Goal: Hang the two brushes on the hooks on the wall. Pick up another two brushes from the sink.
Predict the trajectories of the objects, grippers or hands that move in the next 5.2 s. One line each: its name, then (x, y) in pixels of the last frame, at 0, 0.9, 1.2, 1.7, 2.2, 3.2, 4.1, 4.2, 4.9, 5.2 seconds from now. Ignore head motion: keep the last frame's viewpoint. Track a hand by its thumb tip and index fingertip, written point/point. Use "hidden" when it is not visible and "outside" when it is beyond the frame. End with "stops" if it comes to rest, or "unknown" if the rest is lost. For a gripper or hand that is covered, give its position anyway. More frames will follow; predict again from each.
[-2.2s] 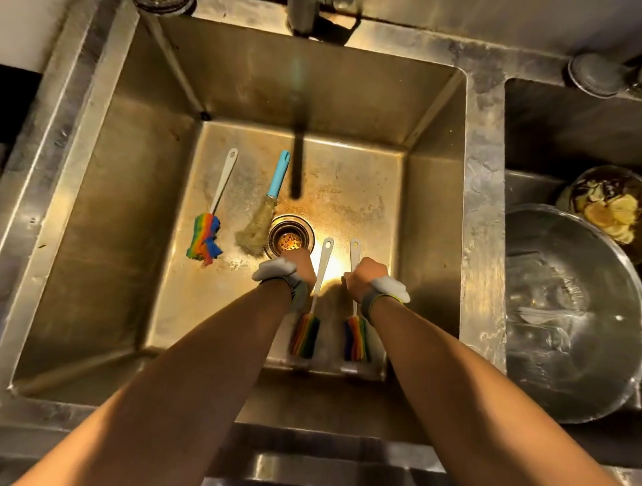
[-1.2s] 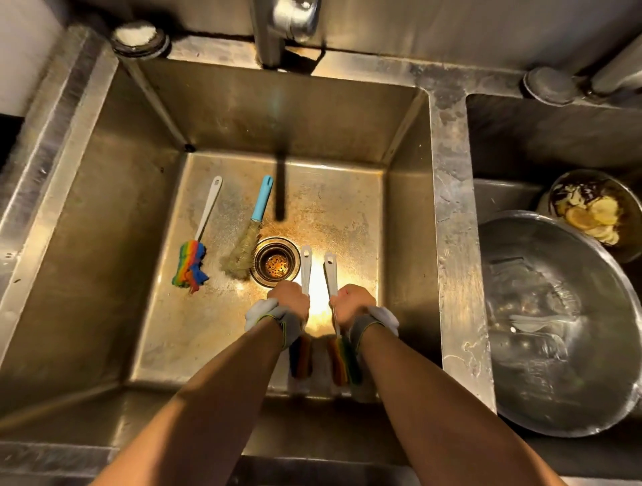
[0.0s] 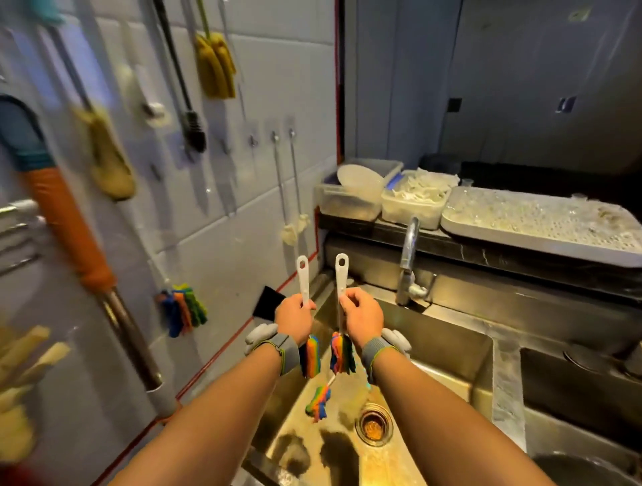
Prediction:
white-handled rainbow brush: (307, 316) (201, 248) (195, 244) (198, 247) (195, 248) (174, 239) stops
white-handled rainbow brush: (342, 314) (237, 233) (228, 218) (222, 229) (223, 230) (201, 215) stops
left hand: (306, 304)/(315, 309) (192, 230)/(207, 233) (185, 226)/(200, 232) (192, 233)/(194, 247) (195, 241)/(189, 245) (302, 319)/(295, 306) (330, 365)/(331, 356) (327, 363)/(331, 357) unknown
right hand: (340, 297)/(337, 299) (225, 208)/(221, 218) (215, 191)/(211, 200) (210, 204)/(206, 216) (217, 208)/(214, 216) (334, 315)/(339, 308) (373, 360)/(379, 358) (372, 358)/(378, 357) (365, 372)/(374, 373) (362, 369)/(368, 373)

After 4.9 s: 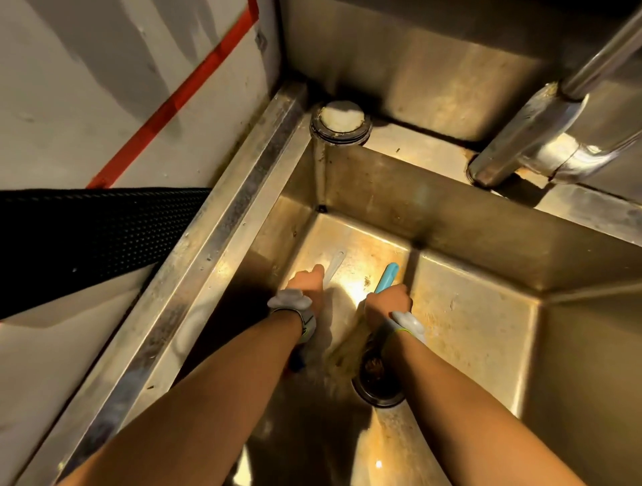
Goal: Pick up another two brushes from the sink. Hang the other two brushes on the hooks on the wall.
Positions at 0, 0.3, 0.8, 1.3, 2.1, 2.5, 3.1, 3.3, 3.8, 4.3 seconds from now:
blue-handled bottle brush: (369, 311) (370, 309) (378, 306) (399, 309) hidden hidden hidden hidden hidden hidden
right hand: (374, 298)/(387, 293) (369, 296)/(378, 299) (379, 281)/(388, 272) (390, 250)/(403, 236) unknown

